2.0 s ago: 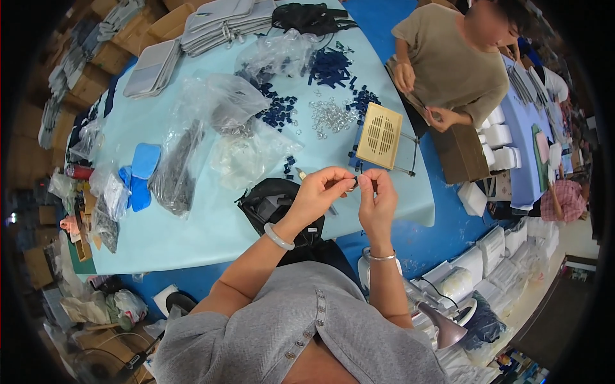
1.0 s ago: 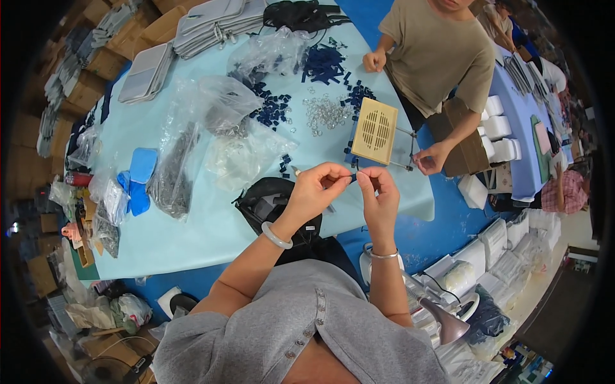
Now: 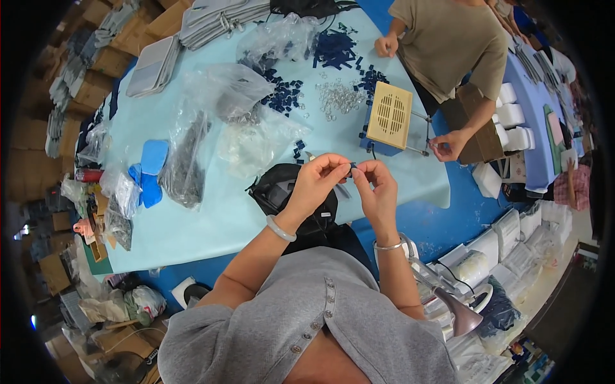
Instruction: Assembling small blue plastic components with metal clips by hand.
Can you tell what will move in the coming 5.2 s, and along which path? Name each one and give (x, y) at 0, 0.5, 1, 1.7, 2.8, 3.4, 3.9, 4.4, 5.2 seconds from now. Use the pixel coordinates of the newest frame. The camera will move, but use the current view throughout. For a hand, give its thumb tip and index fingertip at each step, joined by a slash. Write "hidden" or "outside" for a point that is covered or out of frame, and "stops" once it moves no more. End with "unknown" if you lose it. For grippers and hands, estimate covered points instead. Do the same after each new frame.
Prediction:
small navy loop with metal ring: (353, 166) (356, 172) (357, 167) (377, 167) (404, 165) (427, 172) (428, 169) (427, 172) (432, 149)
left hand: (345, 166)/(348, 166) (350, 174)/(351, 171) (349, 166)/(353, 164) (368, 170)/(366, 167) (141, 343)/(160, 373) (153, 355)/(174, 381) (157, 374)/outside (180, 381)/outside outside/(234, 378)
right hand: (355, 171)/(358, 171) (363, 170)/(366, 166) (357, 174)/(361, 169) (375, 172)/(377, 169) (407, 168)/(405, 166) (431, 173)/(427, 167) (433, 175)/(430, 170) (434, 175)/(431, 172) (434, 147)/(437, 148)

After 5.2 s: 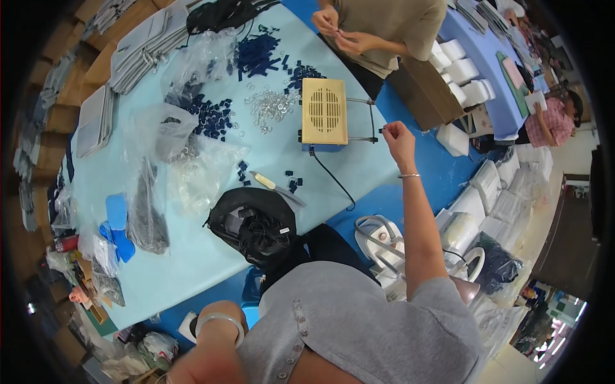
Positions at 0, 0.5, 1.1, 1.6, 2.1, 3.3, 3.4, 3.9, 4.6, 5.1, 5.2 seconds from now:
small navy loop with metal ring: (381, 131) (377, 126) (376, 125) (376, 127) (376, 127) (377, 131) (377, 131) (375, 128) (368, 141) (316, 166) (313, 166)
left hand: outside outside/(187, 354) (229, 371)/(203, 332) (235, 366)/(211, 326) (235, 360)/(216, 322) (242, 341)/(223, 308) (243, 340)/(223, 307) (244, 333)/(226, 302) (297, 190)/(295, 179) (314, 175)/(306, 161) (307, 174)/(302, 162)
right hand: (384, 129)/(387, 128) (378, 126)/(382, 122) (379, 126)/(380, 122) (378, 128)/(381, 124) (379, 129)/(380, 126) (380, 130)/(379, 128) (381, 130)/(379, 128) (379, 129)/(379, 127) (372, 142)/(368, 138) (326, 166)/(325, 159) (317, 170)/(318, 163)

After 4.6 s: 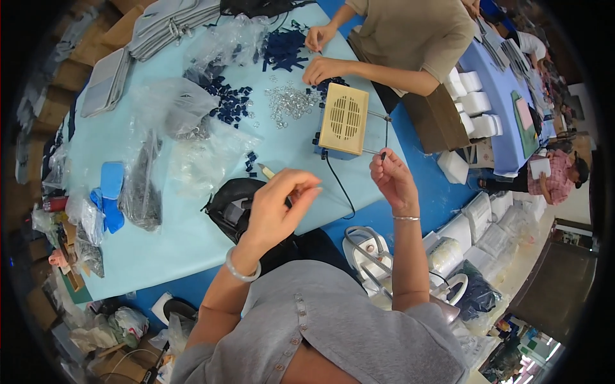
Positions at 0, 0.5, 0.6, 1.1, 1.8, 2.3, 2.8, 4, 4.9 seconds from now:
small navy loop with metal ring: (383, 156) (334, 172) (331, 170) (319, 169) (299, 180) (293, 178) (281, 179) hidden (265, 162)
left hand: (314, 191)/(314, 181) (330, 180)/(326, 165) (324, 177)/(322, 165) (302, 170)/(304, 164) (282, 169)/(295, 171) (272, 166)/(287, 168) (276, 175)/(276, 179) (225, 195)/(234, 193) (274, 201)/(275, 191)
right hand: (388, 158)/(385, 153) (343, 173)/(343, 166) (334, 176)/(335, 169) (326, 177)/(328, 171) (308, 185)/(309, 183) (302, 179)/(301, 173) (286, 184)/(286, 180) (286, 167)/(289, 162) (315, 181)/(312, 185)

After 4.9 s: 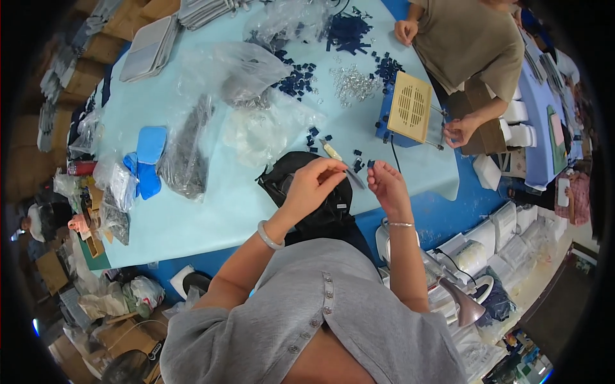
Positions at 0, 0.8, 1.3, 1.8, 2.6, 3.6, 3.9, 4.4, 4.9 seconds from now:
small navy loop with metal ring: (371, 164) (381, 169) (376, 169) (367, 162) (363, 151) (363, 147) (361, 146) (368, 149) (371, 158)
left hand: (342, 176)/(343, 166) (373, 175)/(377, 167) (368, 174)/(369, 170) (361, 169)/(358, 166) (357, 152)/(358, 152) (360, 150)/(359, 144) (353, 145)/(353, 139) (355, 155)/(357, 149) (354, 166)/(359, 164)
right hand: (378, 163)/(374, 166) (383, 176)/(384, 170) (378, 175)/(381, 172) (370, 167)/(371, 165) (371, 153)/(368, 151) (366, 156)/(368, 144) (376, 154)/(375, 144) (384, 155)/(375, 146) (388, 161)/(381, 151)

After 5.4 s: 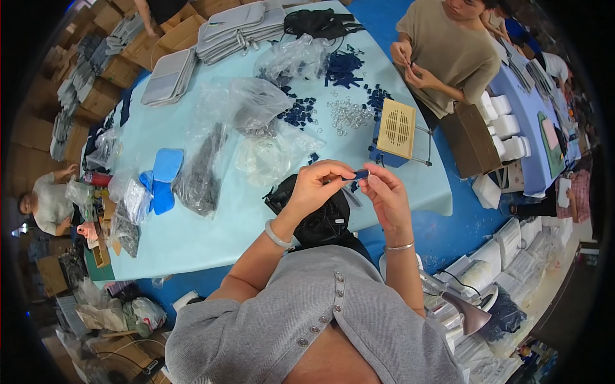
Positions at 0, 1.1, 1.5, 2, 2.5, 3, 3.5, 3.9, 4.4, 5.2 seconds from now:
small navy loop with metal ring: (361, 174) (358, 190) (354, 188) (354, 181) (353, 186) (360, 185) (368, 192) (381, 187) (401, 187) (433, 156)
left hand: (344, 179)/(350, 175) (345, 199)/(355, 187) (350, 193)/(350, 185) (349, 184)/(350, 180) (348, 188)/(349, 185) (354, 186)/(355, 183) (364, 187)/(364, 187) (375, 184)/(377, 185) (388, 188)/(391, 188) (368, 201)/(372, 201)
right hand: (373, 177)/(366, 166) (368, 188)/(368, 180) (359, 188)/(360, 184) (358, 188)/(364, 179) (356, 192)/(365, 180) (363, 189)/(366, 183) (373, 193)/(376, 190) (382, 190)/(381, 187) (404, 187)/(405, 187) (433, 156)/(436, 156)

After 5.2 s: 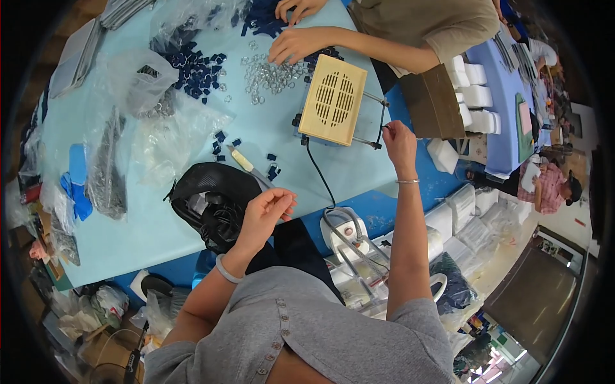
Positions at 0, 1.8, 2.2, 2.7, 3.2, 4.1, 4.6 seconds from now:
small navy loop with metal ring: (384, 128) (387, 134) (375, 151) (325, 172) (299, 168) (244, 171) (246, 174)
left hand: (288, 198)/(295, 196) (288, 195)/(294, 194) (317, 184)/(319, 177) (310, 171)/(311, 165) (286, 173)/(284, 167) (228, 162)/(242, 159) (219, 158)/(243, 154)
right hand: (385, 129)/(389, 128) (389, 135)/(392, 132) (379, 153)/(372, 150) (322, 174)/(320, 171) (305, 172)/(299, 170) (251, 183)/(255, 177) (254, 184)/(260, 183)

